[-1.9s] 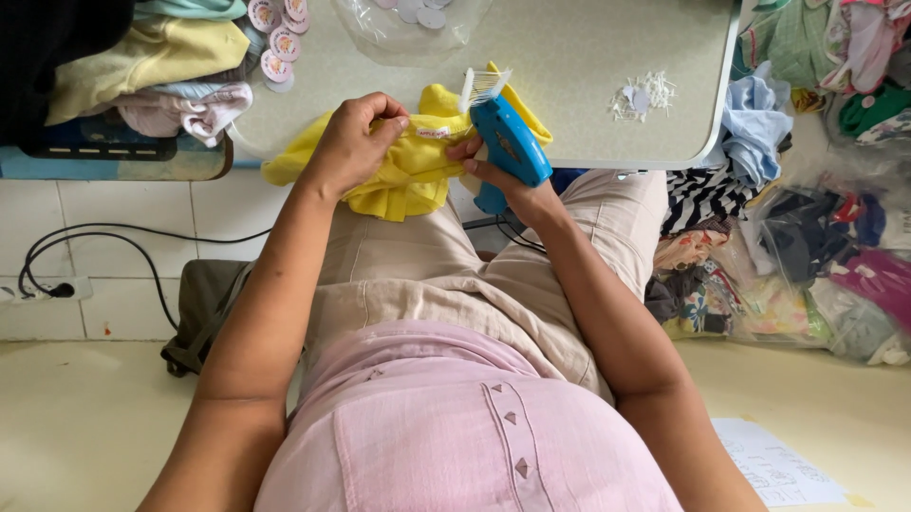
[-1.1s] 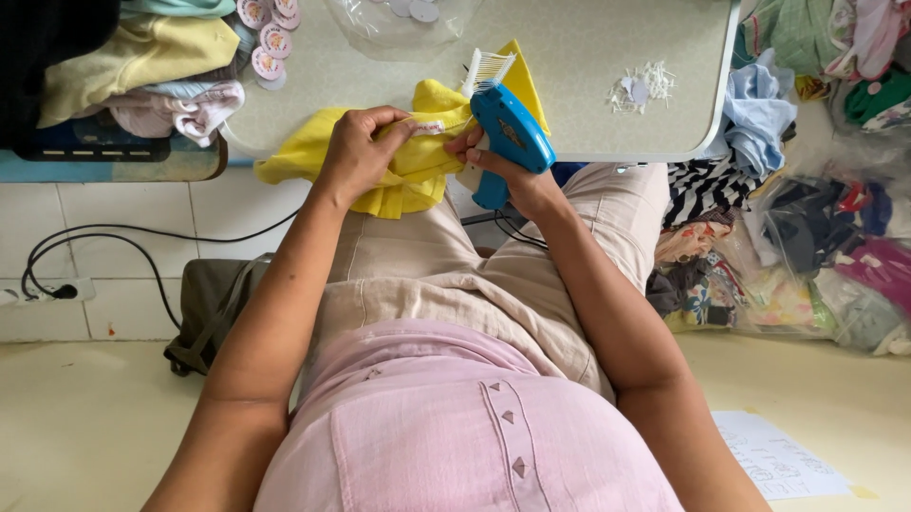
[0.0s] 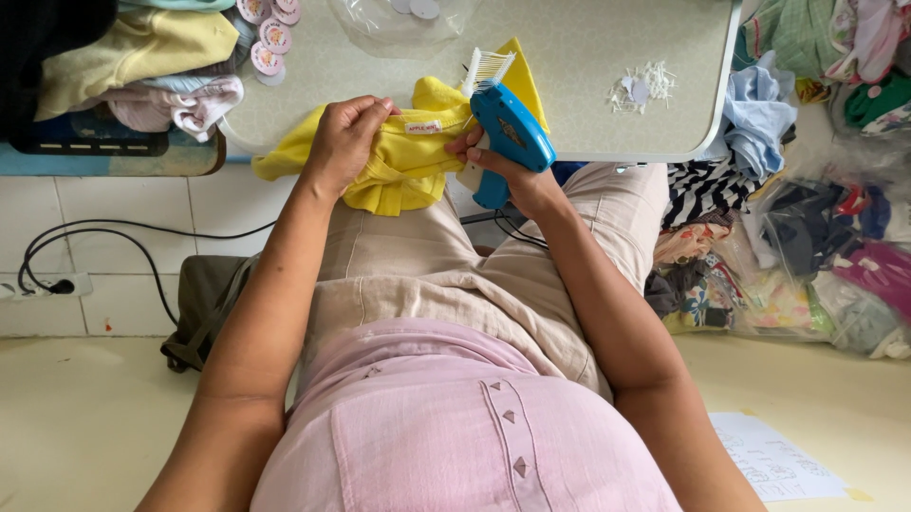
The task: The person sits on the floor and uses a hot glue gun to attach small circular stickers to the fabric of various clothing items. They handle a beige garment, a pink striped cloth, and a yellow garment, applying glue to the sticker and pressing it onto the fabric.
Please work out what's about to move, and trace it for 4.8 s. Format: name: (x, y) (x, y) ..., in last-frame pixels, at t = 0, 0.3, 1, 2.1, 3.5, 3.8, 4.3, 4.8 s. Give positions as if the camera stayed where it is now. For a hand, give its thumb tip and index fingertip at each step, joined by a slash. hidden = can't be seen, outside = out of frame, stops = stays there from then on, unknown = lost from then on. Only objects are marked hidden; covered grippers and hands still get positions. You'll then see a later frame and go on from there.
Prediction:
yellow garment: (406, 149) (409, 150) (413, 149) (415, 158) stops
blue tagging gun: (510, 129) (510, 128) (516, 130) (505, 139) (495, 148) (494, 148) (494, 149) (499, 142)
small round pink tag: hidden hidden hidden (420, 95) (441, 100) (440, 98) (440, 111) hidden
left hand: (391, 101)/(401, 122) (383, 104)/(395, 112) outside (427, 95)/(420, 98) (430, 109)/(439, 98) (429, 106)/(437, 95) (446, 121)/(424, 135) (414, 115)/(418, 107)
right hand: (466, 155)/(469, 143) (469, 152)/(470, 140) (477, 153)/(475, 144) (471, 166)/(464, 146) (461, 172)/(456, 157) (460, 172)/(456, 154) (460, 170)/(455, 160) (465, 167)/(458, 152)

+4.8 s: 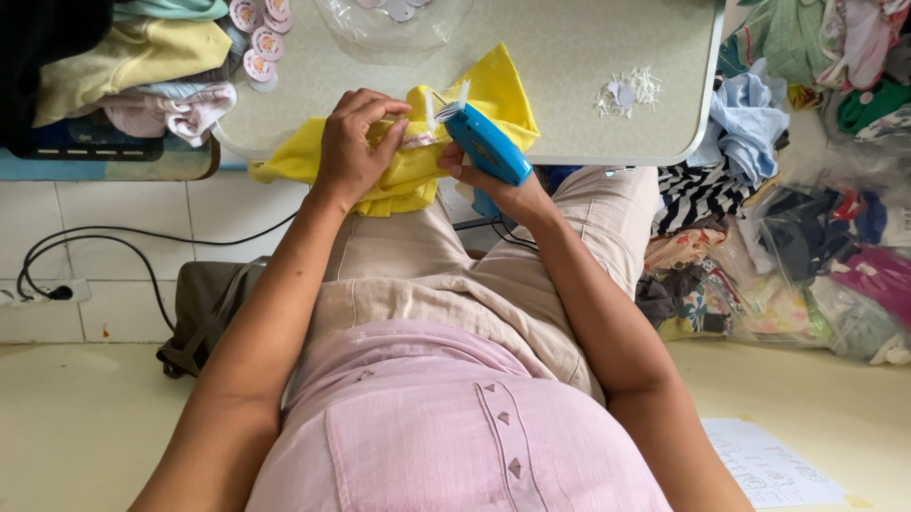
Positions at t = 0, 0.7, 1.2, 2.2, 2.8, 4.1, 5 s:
yellow garment: (408, 158) (408, 158) (405, 157) (408, 151) (404, 150) (406, 149) (411, 137)
blue tagging gun: (487, 145) (489, 144) (489, 143) (466, 181) (465, 182) (464, 178) (467, 186)
left hand: (403, 119)/(407, 111) (394, 154)/(392, 132) (387, 157)/(379, 142) (395, 136)/(405, 133) (389, 128)/(400, 127) (394, 131)/(408, 122) (411, 150)/(423, 144)
right hand: (453, 169)/(447, 155) (448, 174)/(446, 155) (447, 172)/(448, 153) (441, 207)/(444, 192) (442, 201)/(448, 187) (443, 194)/(445, 178) (447, 195)/(447, 175)

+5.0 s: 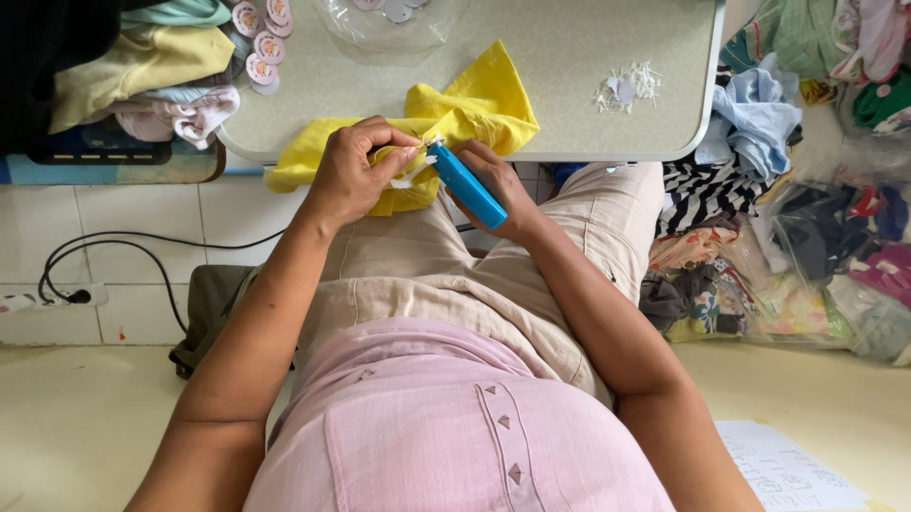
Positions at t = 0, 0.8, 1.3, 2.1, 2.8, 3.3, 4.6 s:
blue tagging gun: (467, 185) (471, 177) (478, 174) (478, 173) (479, 172) (488, 168) (501, 169)
left hand: (409, 149)/(421, 143) (408, 137)/(416, 123) (417, 148)/(437, 134) (423, 149)/(433, 136) (419, 156)/(430, 137) (425, 150)/(432, 137) (435, 146)/(434, 127)

